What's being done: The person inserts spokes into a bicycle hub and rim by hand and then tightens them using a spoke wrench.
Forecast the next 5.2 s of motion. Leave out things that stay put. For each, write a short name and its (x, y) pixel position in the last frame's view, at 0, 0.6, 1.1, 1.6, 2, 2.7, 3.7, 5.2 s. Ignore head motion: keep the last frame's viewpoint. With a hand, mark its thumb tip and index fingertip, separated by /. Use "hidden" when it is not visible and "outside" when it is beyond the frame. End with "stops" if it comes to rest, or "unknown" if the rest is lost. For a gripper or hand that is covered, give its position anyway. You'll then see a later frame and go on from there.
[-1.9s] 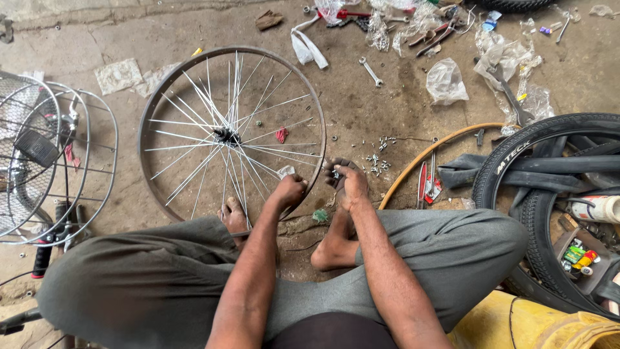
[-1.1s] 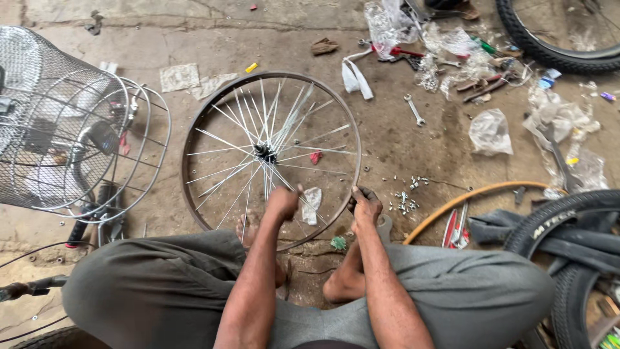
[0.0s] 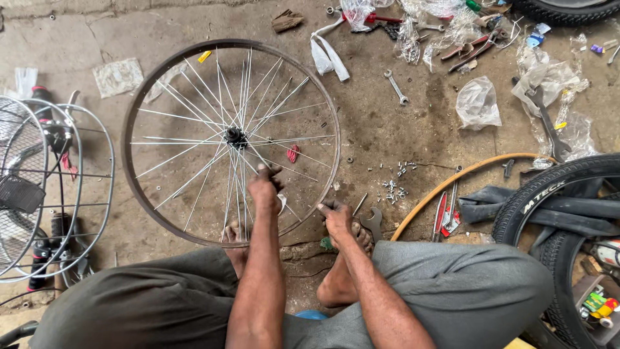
rusty bicycle wheel with silver spokes: (234, 140) (237, 137) (230, 146) (226, 146) (224, 145) (220, 146) (230, 139) (224, 141)
left hand: (263, 165)/(268, 168) (291, 200)/(295, 201) (304, 198)/(302, 196) (304, 195)/(302, 195) (302, 194)/(301, 195) (301, 191)/(300, 192) (302, 193)/(301, 193) (301, 195)/(295, 196)
right hand: (319, 207)/(319, 204) (327, 195)/(327, 190) (314, 211)/(315, 206) (309, 209)/(313, 202) (306, 208)/(311, 204) (307, 206)/(311, 202) stops

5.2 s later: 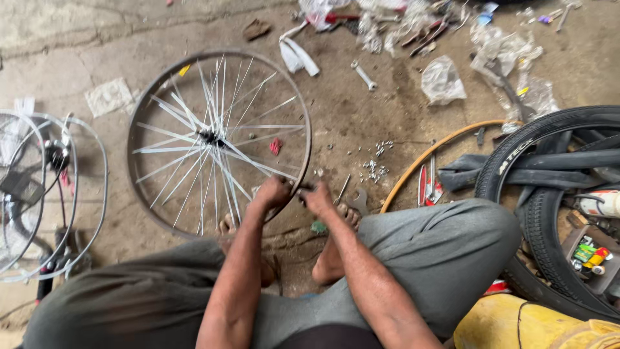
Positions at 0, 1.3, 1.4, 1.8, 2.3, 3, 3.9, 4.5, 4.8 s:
left hand: (292, 182)/(288, 185) (278, 198)/(271, 200) (276, 200)/(270, 207) (288, 192)/(288, 198) (295, 182)/(292, 185) (295, 180)/(292, 182) (295, 188)/(298, 185) (298, 179)/(292, 188) (299, 182)/(292, 188)
right hand: (301, 192)/(301, 185) (323, 164)/(320, 162) (325, 165)/(323, 163) (313, 184)/(312, 181) (306, 190)/(308, 185) (307, 189)/(306, 185) (311, 191)/(306, 187) stops

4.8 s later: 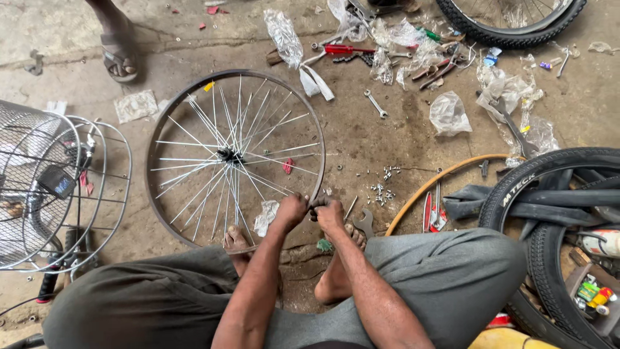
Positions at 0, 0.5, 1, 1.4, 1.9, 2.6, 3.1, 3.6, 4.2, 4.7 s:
rusty bicycle wheel with silver spokes: (233, 157) (236, 156) (235, 154) (235, 159) (232, 156) (234, 153) (229, 155) (228, 150) (234, 142) (287, 125)
left hand: (308, 197)/(301, 202) (308, 198)/(302, 203) (307, 197)/(303, 200) (305, 201)/(303, 203) (305, 196)/(298, 204) (305, 197)/(301, 198) (297, 205)/(294, 209) (297, 200)/(290, 199) (301, 186)/(293, 178) (347, 252)/(344, 236)
right hand: (317, 208)/(312, 205) (318, 206)/(314, 204) (320, 203)/(317, 203) (321, 202)/(318, 200) (322, 201)/(320, 199) (325, 198)/(323, 194) (313, 207)/(311, 209) (254, 198)/(248, 186) (236, 173)/(243, 172) (285, 145)/(287, 138)

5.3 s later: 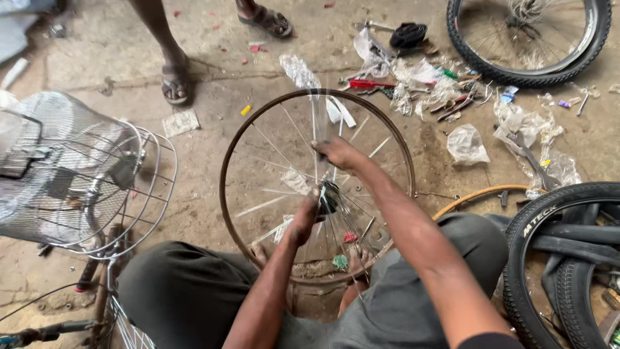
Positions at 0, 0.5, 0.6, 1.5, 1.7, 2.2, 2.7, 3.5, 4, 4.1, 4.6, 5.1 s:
rusty bicycle wheel with silver spokes: (322, 192) (306, 184) (301, 183) (293, 174) (293, 176) (298, 173) stops
left hand: (317, 192)/(329, 188) (308, 191)/(302, 179) (302, 190)/(297, 178) (297, 199)/(290, 200) (283, 197)/(280, 199) (277, 177)/(278, 174) (279, 184)/(279, 181) (295, 196)/(291, 197) (298, 195)/(296, 199) (298, 195)/(296, 198) (306, 198)/(298, 200) (306, 193)/(302, 192)
right hand: (313, 145)/(322, 158) (303, 139)/(306, 138) (305, 139)/(309, 136) (339, 187)/(343, 180) (336, 190)/(334, 181) (327, 183)/(332, 181) (316, 187)/(318, 187) (317, 191)/(318, 193) (325, 190)/(326, 188) (343, 173)/(343, 171) (339, 184)/(346, 181) (323, 207)/(323, 220)

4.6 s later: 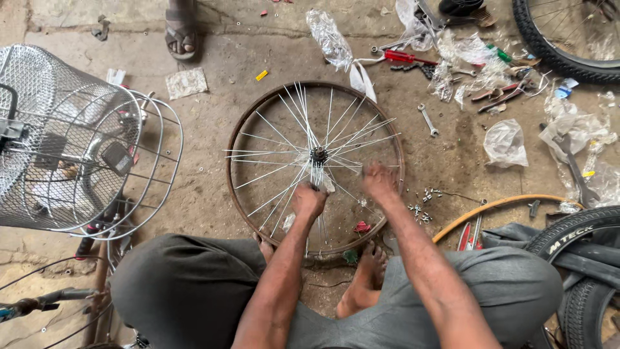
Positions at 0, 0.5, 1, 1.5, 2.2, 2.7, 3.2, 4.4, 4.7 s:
rusty bicycle wheel with silver spokes: (317, 160) (320, 159) (309, 163) (321, 161) (314, 161) (338, 147) (368, 144) (355, 140) (356, 140)
left hand: (324, 190)/(314, 192) (324, 183)/(319, 181) (299, 194)/(292, 190) (334, 200)/(328, 194) (334, 247)/(326, 254) (371, 223)/(363, 230) (409, 213)/(401, 224) (398, 219)/(390, 224) (398, 218)/(390, 223)
right hand: (360, 175)/(368, 171) (343, 204)/(341, 218) (344, 212)/(344, 219) (332, 220)/(332, 215) (343, 233)/(344, 227) (421, 213)/(418, 208) (411, 246)/(413, 240) (396, 243)/(401, 241) (395, 241)/(400, 242)

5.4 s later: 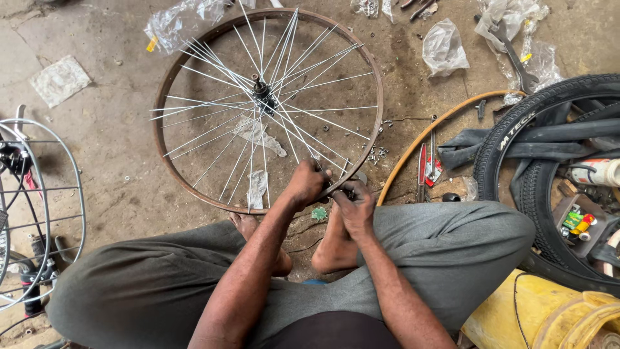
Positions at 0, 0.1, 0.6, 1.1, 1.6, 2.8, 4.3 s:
rusty bicycle wheel with silver spokes: (266, 101) (265, 102) (264, 103) (259, 108) (258, 110) (256, 111) (242, 122)
left hand: (331, 170)/(327, 177) (330, 170)/(326, 178) (331, 169)/(324, 178) (321, 185)/(315, 191) (318, 186)/(310, 194) (300, 193)/(299, 199) (285, 196)/(286, 192)
right hand: (332, 193)/(335, 190) (333, 193)/(336, 192) (332, 190)/(336, 187) (319, 197)/(322, 190) (320, 196)/(321, 191) (347, 189)/(345, 188) (327, 189)/(327, 184)

